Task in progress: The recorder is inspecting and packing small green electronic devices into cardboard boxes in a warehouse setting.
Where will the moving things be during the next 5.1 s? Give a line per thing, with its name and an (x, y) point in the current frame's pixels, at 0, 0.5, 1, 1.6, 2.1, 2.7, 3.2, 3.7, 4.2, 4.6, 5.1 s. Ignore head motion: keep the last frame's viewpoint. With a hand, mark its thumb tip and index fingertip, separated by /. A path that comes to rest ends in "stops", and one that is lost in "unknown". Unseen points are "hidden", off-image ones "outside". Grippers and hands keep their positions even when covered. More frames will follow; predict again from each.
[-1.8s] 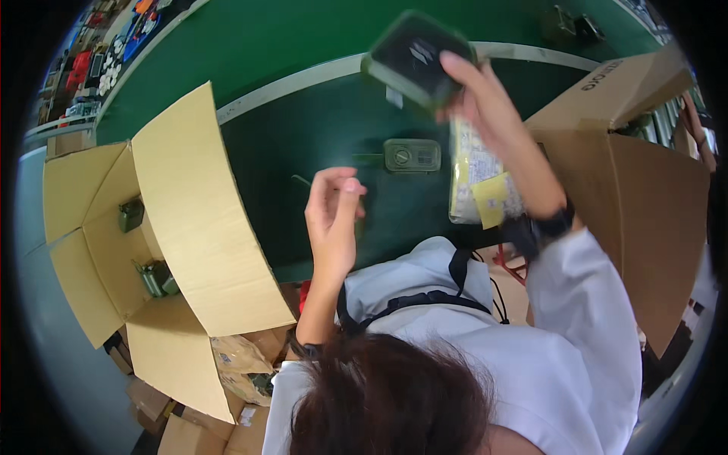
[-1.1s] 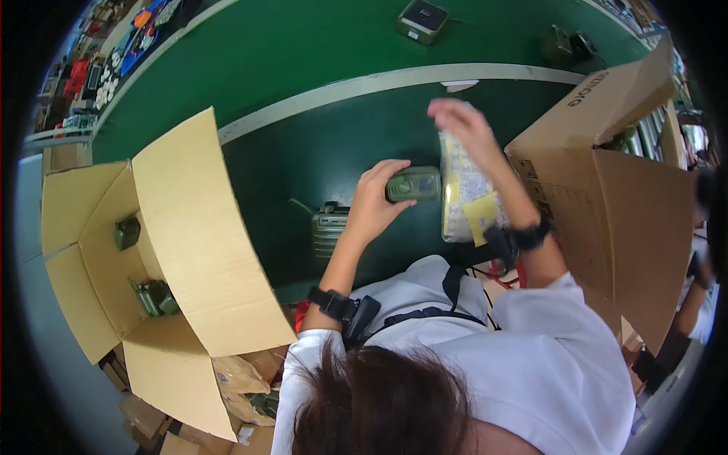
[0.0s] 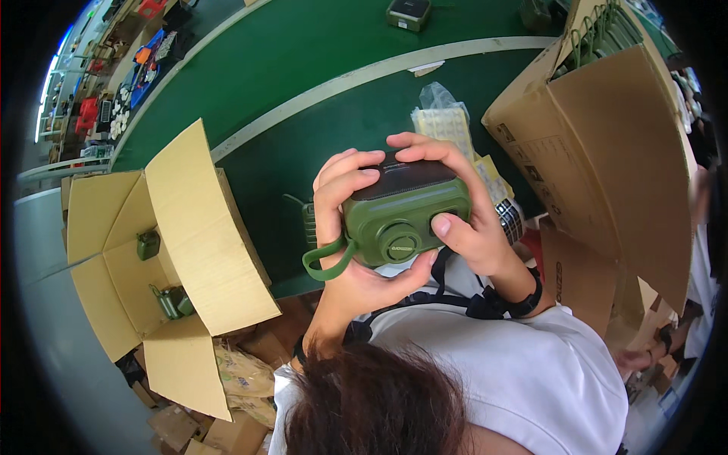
green portable speaker: (406, 213) (401, 213) (378, 189) (390, 247) (401, 257) (391, 256) (388, 249) (401, 209) (352, 108) (359, 22) (321, 27)
left hand: (428, 247)/(375, 175) (422, 252)/(369, 171) (370, 261)/(314, 159) (283, 200)/(396, 160) (298, 171)/(408, 152) (252, 203)/(384, 156) (285, 203)/(379, 166) (323, 178)/(401, 173) (311, 220)/(323, 214) (357, 226)/(302, 206) (297, 222)/(341, 181)
right hand: (432, 226)/(412, 154) (446, 231)/(410, 155) (442, 226)/(433, 142) (461, 275)/(436, 180) (450, 291)/(408, 188) (430, 295)/(448, 209) (431, 297)/(438, 267) (470, 200)/(435, 161) (352, 115)/(357, 69) (352, 51)/(358, 37) (374, 182)/(359, 131)

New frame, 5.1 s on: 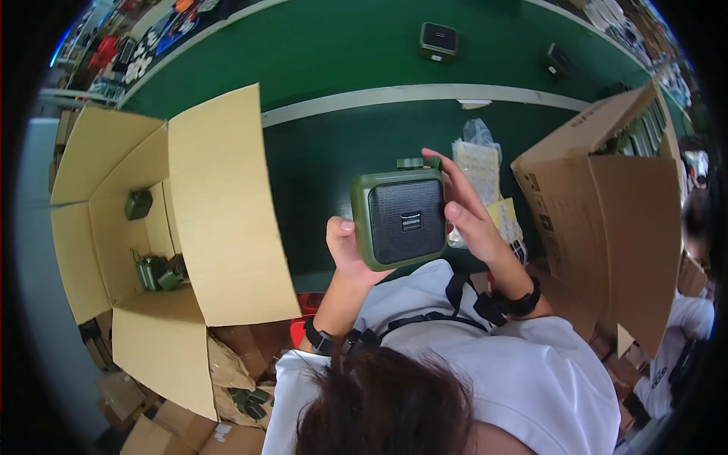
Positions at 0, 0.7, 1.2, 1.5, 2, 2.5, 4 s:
green portable speaker: (400, 217) (454, 244) (447, 261) (445, 260) (443, 270) (454, 240) (460, 25)
left hand: (349, 222)/(401, 192) (415, 259)/(431, 191) (441, 321)/(437, 217) (454, 331)/(436, 225) (462, 349)/(437, 240) (403, 251)/(422, 182) (93, 282)/(90, 265)
right hand: (448, 204)/(434, 151) (494, 281)/(509, 186) (464, 288)/(500, 187) (461, 305)/(492, 202) (463, 316)/(498, 222) (510, 241)/(513, 156) (453, 52)/(478, 39)

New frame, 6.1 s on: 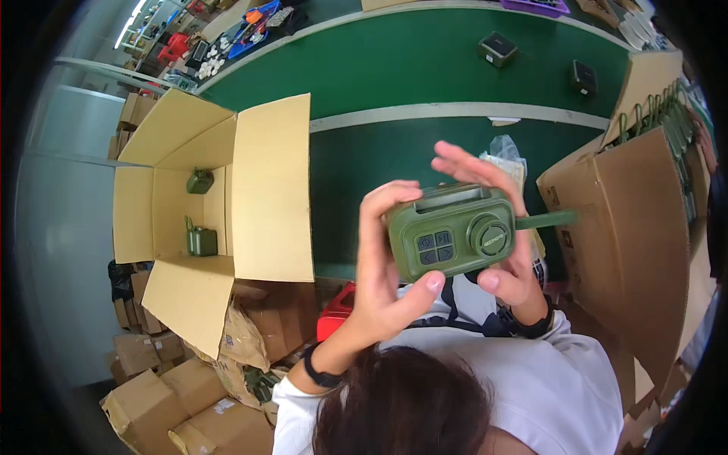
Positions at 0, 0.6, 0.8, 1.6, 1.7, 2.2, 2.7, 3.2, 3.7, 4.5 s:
green portable speaker: (452, 232) (467, 235) (463, 236) (476, 251) (479, 255) (462, 245) (361, 294) (274, 395) (188, 385) hidden
left hand: (441, 274)/(412, 189) (445, 273)/(441, 191) (437, 279)/(445, 193) (462, 319)/(464, 232) (460, 320)/(466, 233) (443, 286)/(443, 213) (345, 314)/(350, 304) (284, 405)/(287, 392) (142, 389)/(137, 376) (210, 222)/(193, 213)
right hand: (484, 276)/(475, 157) (469, 283)/(498, 192) (468, 293)/(501, 201) (476, 317)/(507, 273) (479, 319)/(507, 270) (455, 300)/(487, 232) (374, 280)/(368, 249) (373, 258)/(372, 238) (366, 168)/(368, 165) (255, 255)/(259, 236)

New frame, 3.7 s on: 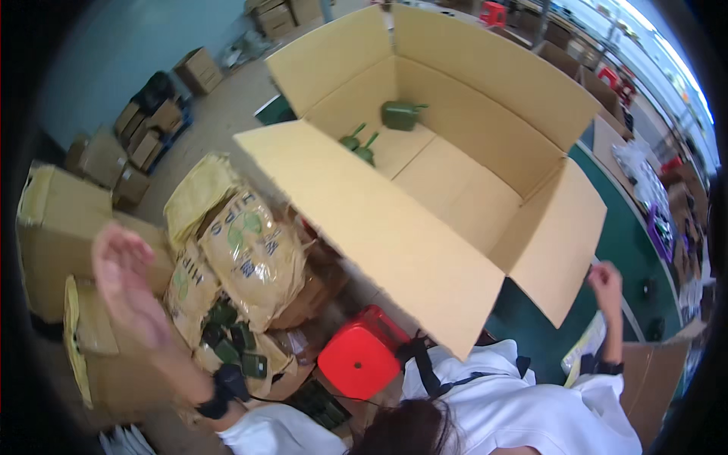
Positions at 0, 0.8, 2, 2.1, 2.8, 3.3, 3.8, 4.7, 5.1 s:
green portable speaker: hidden (340, 162) (585, 299) (587, 314) (590, 342) (611, 313) (623, 333) (638, 353) (643, 354)
green portable speaker: (363, 156) (363, 156) (636, 326) (622, 330) (579, 313) hidden hidden (644, 318) (644, 318)
left hand: (117, 263)/(125, 226) (366, 154)/(347, 125) (650, 271)/(638, 290) (638, 279)/(628, 295) (582, 301)/(576, 299) (624, 331)/(621, 310) (634, 321)/(623, 311) (633, 363)/(645, 334) (635, 366)/(646, 338)
right hand: (594, 276)/(594, 274) (510, 265)/(516, 251) (626, 333)/(624, 278) (614, 344)/(624, 300) (595, 353)/(608, 340) (625, 359)/(644, 340) (646, 340)/(646, 316) (628, 368)/(649, 355) (632, 372)/(646, 363)

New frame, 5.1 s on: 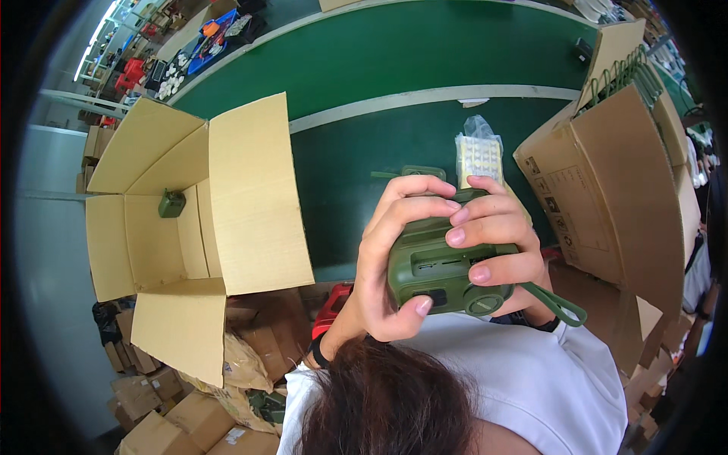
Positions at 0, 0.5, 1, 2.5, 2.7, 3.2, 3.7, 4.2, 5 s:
green portable speaker: (450, 259) (458, 251) (455, 254) (292, 416) (296, 409) stops
green portable speaker: (422, 173) (422, 173) (422, 173) hidden hidden (389, 182) (423, 177) (440, 188) (451, 188)
left hand: (435, 300)/(450, 212) (445, 296)/(460, 209) (442, 299)/(457, 214) (300, 422)/(299, 409) (297, 422)/(301, 415) (335, 346)/(341, 338) (367, 276)/(364, 259) (412, 193)/(424, 178) (442, 201)/(432, 150)
right hand: (462, 294)/(468, 280) (479, 293)/(474, 276) (469, 290)/(470, 267) (370, 264)/(346, 237) (392, 253)/(375, 223) (391, 205)/(371, 175) (430, 198)/(417, 165) (490, 205)/(482, 151) (469, 207)/(483, 154)

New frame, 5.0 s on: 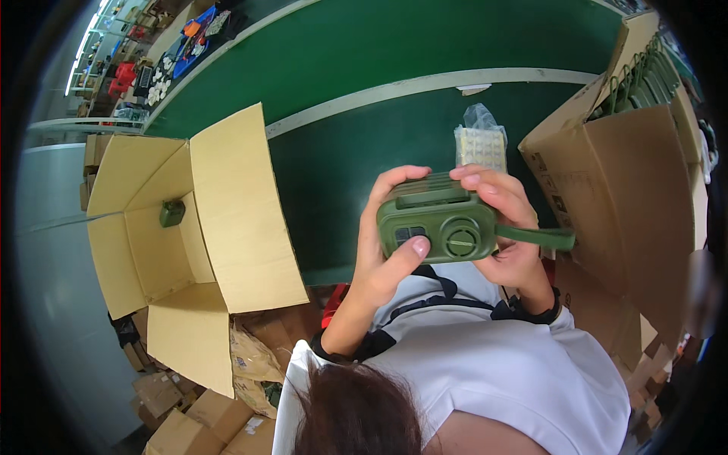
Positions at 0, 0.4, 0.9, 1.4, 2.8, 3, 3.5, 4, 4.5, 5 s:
green portable speaker: (438, 221) (431, 245) (429, 270) (439, 275) (323, 354) (309, 396) (307, 389) (307, 389) hidden hidden
left hand: (426, 240)/(419, 170) (409, 274)/(418, 185) (391, 319)/(418, 204) (414, 331)/(429, 226) (319, 365)/(322, 355) (305, 401)/(305, 390) (307, 394)/(312, 391) (104, 361)/(101, 349) (185, 209)/(187, 190) (157, 214)/(158, 212)
right hand: (460, 235)/(474, 187) (450, 259)/(472, 228) (445, 302)/(470, 297) (457, 314)/(471, 332) (345, 263)/(336, 246) (341, 264)/(333, 249) (375, 264)/(366, 254) (357, 263)/(359, 248) (446, 276)/(446, 265) (437, 271)/(437, 254)

